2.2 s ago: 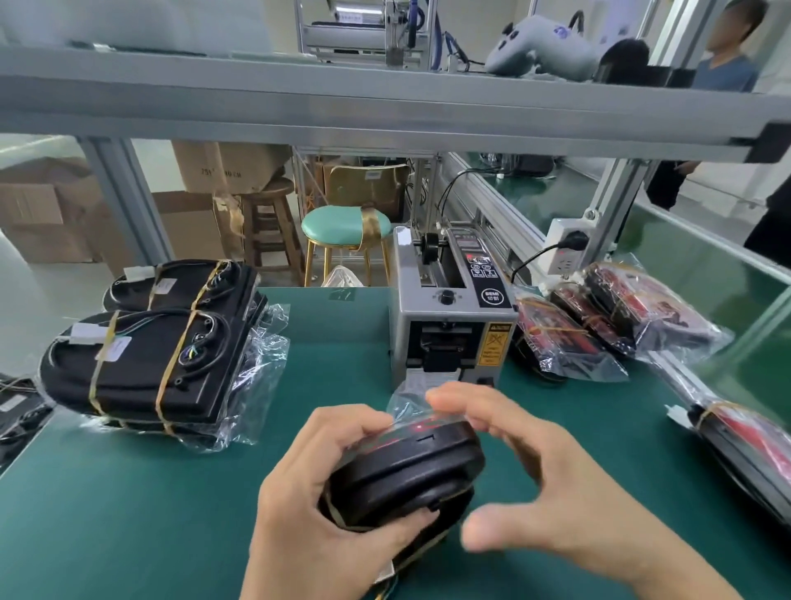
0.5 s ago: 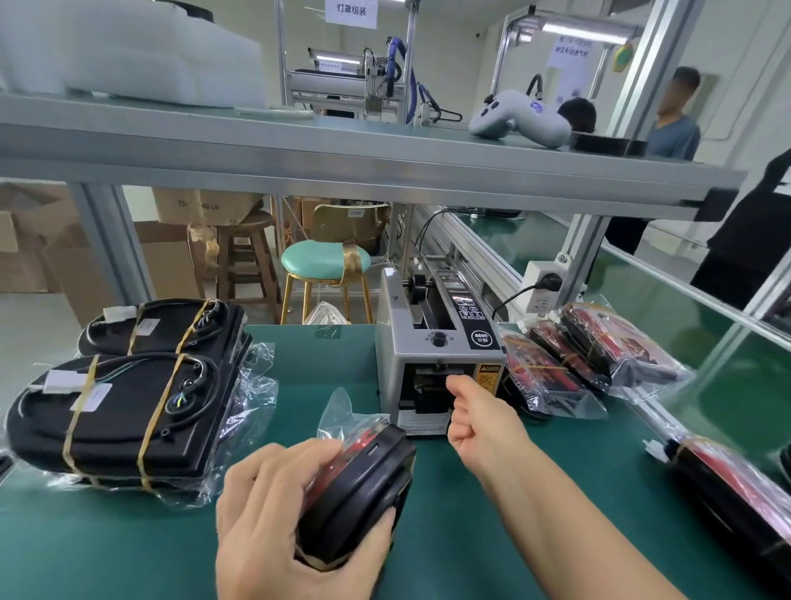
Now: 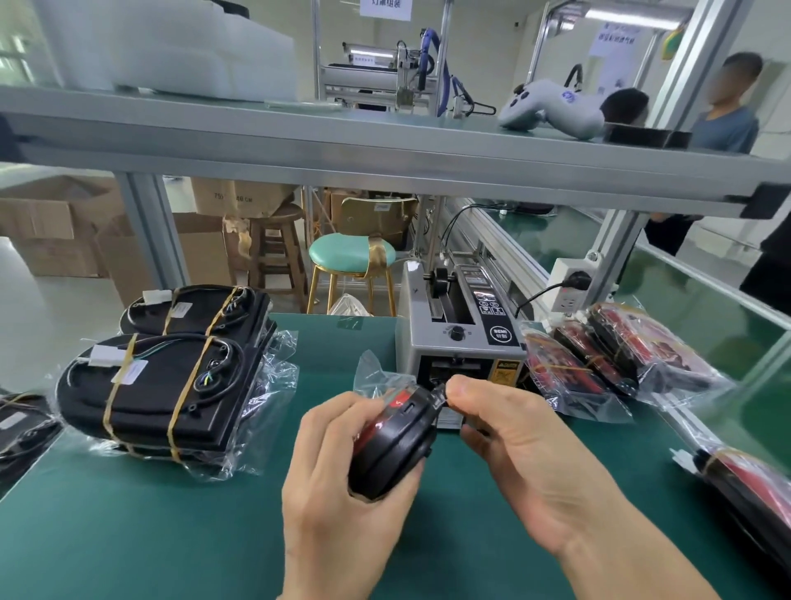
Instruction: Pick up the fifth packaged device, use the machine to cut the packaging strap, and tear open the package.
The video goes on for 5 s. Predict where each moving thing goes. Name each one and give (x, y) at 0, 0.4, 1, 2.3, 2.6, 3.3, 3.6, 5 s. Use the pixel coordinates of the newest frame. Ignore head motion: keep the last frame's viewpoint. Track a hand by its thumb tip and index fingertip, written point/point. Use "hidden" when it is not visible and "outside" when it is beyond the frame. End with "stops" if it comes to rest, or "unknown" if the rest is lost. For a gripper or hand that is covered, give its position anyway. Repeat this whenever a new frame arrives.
black and red device in plastic wrap with rubber bands: (391, 439) (392, 442) (402, 454) (414, 463) (416, 465) (405, 467) (395, 462) (377, 496)
left hand: (416, 441)/(387, 401) (428, 448)/(390, 390) (433, 451)/(396, 419) (437, 451)/(439, 425) (438, 450)/(435, 431) unknown
right hand: (449, 392)/(444, 408) (422, 394)/(428, 417) (412, 411)/(415, 418) (417, 421)/(432, 433) (420, 430)/(440, 441) (414, 426)/(407, 404) (419, 417)/(409, 400) (455, 388)/(461, 395)

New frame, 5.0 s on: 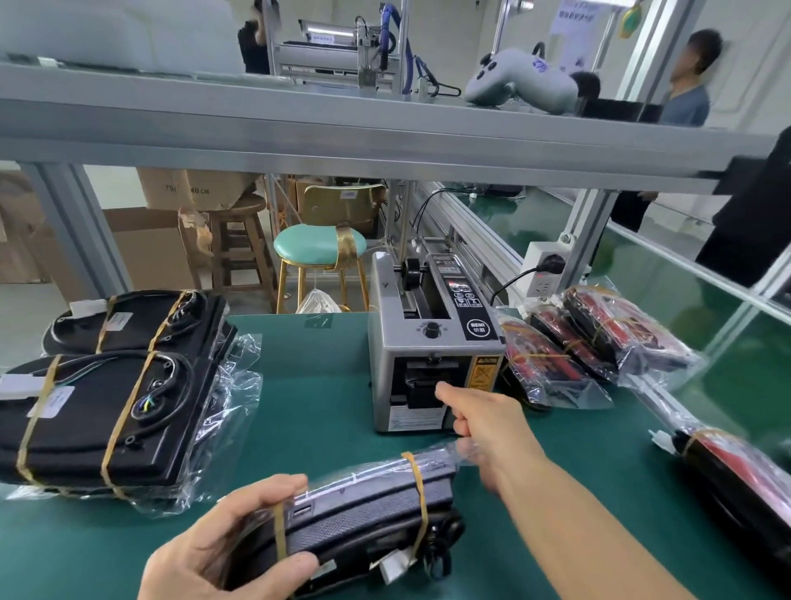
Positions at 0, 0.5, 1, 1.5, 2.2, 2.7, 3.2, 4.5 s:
black and red device in plastic wrap with rubber bands: (352, 522) (348, 539) (376, 510) (376, 522) stops
left hand: (311, 579)/(316, 498) outside/(309, 508) (414, 572)/(367, 504) (410, 565)/(361, 517) (412, 563)/(362, 522) (410, 561)/(364, 520) (408, 558)/(366, 520) (413, 560)/(335, 541)
right hand: (432, 389)/(440, 395) (433, 377)/(434, 385) (394, 495)/(402, 496) (387, 510)/(380, 509) (382, 511)/(375, 518) (379, 508)/(372, 515) (373, 508)/(369, 518) (376, 508)/(372, 521)

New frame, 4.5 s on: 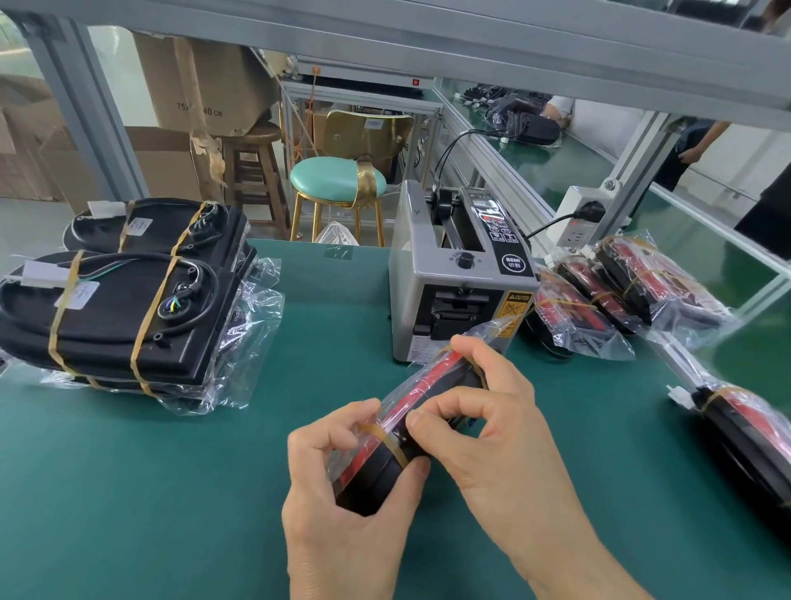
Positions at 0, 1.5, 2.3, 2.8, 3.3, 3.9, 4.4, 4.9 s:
black and red device in plastic wrap with rubber bands: (405, 428) (406, 429) (396, 430) (443, 435) (422, 438) (419, 436) (410, 439) (408, 429)
left hand: (441, 467)/(366, 441) (431, 450)/(416, 437) (369, 452)/(366, 416) (479, 463)/(472, 373) (450, 476)/(483, 384) (438, 476)/(449, 405) (436, 504)/(443, 431) (447, 450)/(441, 398)
right hand: (404, 419)/(400, 430) (401, 422)/(404, 430) (457, 410)/(475, 320) (485, 379)/(460, 381) (429, 377)/(440, 382) (466, 312)/(469, 317) (462, 313)/(488, 325) (444, 388)/(433, 404)

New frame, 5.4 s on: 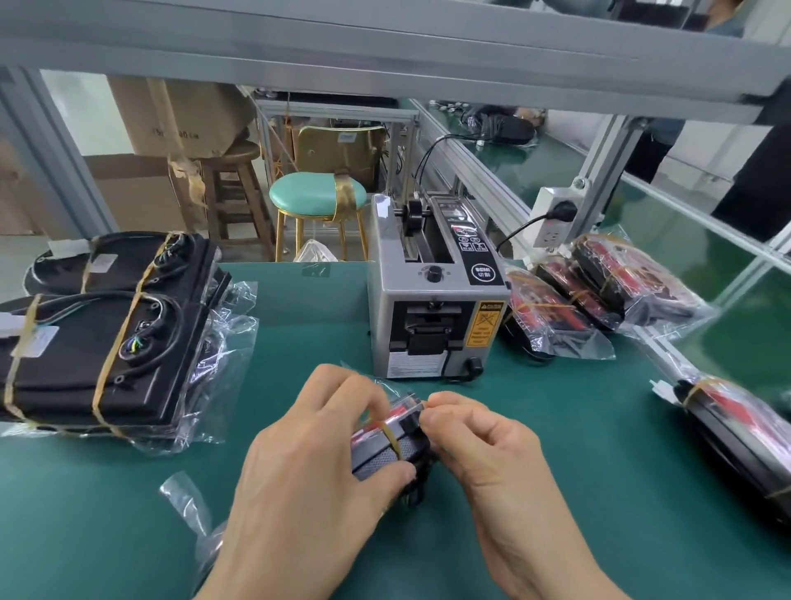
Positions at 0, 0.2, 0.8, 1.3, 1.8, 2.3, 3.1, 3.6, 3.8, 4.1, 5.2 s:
left hand: (415, 486)/(391, 436) (419, 483)/(387, 443) (426, 483)/(399, 422) (423, 485)/(397, 441) (423, 483)/(395, 432) (420, 490)/(402, 434) (419, 487)/(414, 412) (427, 485)/(382, 434) (424, 487)/(385, 436) (423, 491)/(393, 438) (424, 488)/(420, 447)
right hand: (415, 423)/(413, 439) (415, 418)/(417, 442) (413, 419)/(419, 445) (413, 417)/(417, 445) (414, 416)/(416, 450) (412, 419)/(411, 441) (428, 411)/(429, 421) (410, 418)/(409, 441) (418, 413)/(416, 438) (411, 414)/(413, 432) (461, 402)/(474, 373)

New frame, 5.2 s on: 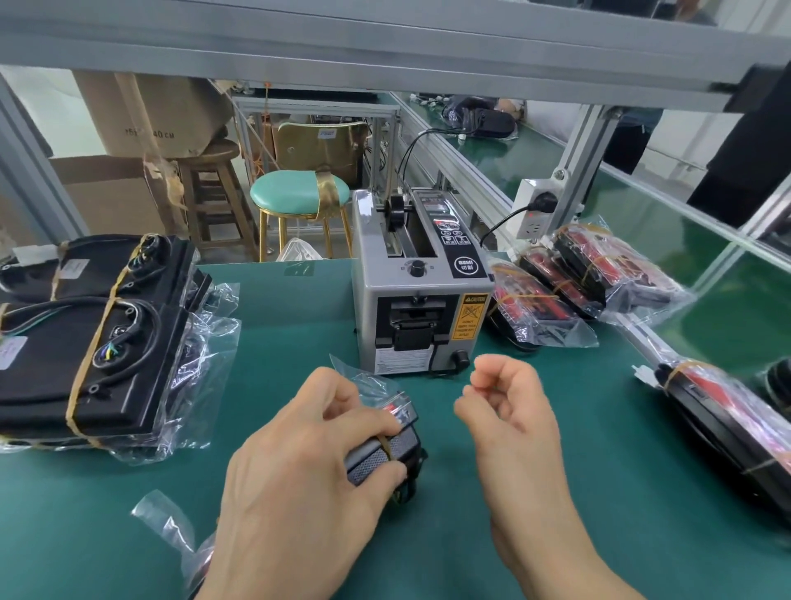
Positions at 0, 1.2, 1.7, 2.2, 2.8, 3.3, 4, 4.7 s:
black and red device in plastic wrap with rubber bands: (373, 460) (350, 448) (299, 458) (284, 475) (329, 412) (339, 412) (340, 413) (334, 427)
left hand: (412, 483)/(407, 442) (357, 500)/(306, 373) (339, 498)/(291, 384) (367, 541)/(332, 399) (402, 447)/(343, 374) (410, 450)/(351, 372) (415, 439)/(350, 368) (395, 431)/(364, 396)
right hand: (448, 395)/(460, 366) (388, 482)/(390, 317) (429, 342)/(420, 354) (419, 314)/(428, 321) (354, 375)/(351, 378) (350, 388)/(352, 398) (345, 380)/(338, 389) (330, 384)/(336, 402)

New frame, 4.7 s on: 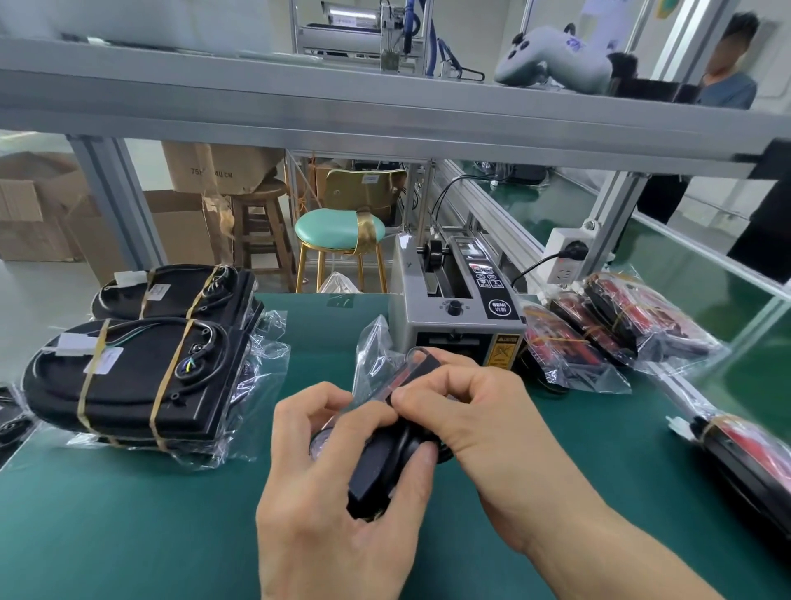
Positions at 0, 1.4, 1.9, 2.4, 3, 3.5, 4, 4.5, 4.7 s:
black and red device in plastic wrap with rubber bands: (386, 443) (353, 448) (393, 462) (401, 470) (390, 479) (376, 486) (361, 509) stops
left hand: (440, 450)/(411, 418) (355, 441)/(316, 431) (373, 484)/(359, 398) (358, 504)/(326, 432) (367, 515)/(322, 456) (395, 523)/(345, 461) (396, 539)/(346, 488) (398, 537)/(347, 491) (401, 535)/(348, 489)
right hand: (382, 405)/(389, 421) (403, 477)/(376, 356) (416, 479)/(398, 416) (479, 372)/(474, 369) (453, 353)/(471, 355) (387, 447)/(386, 453) (360, 510)/(354, 506) (356, 500)/(350, 500) (358, 500)/(351, 503)

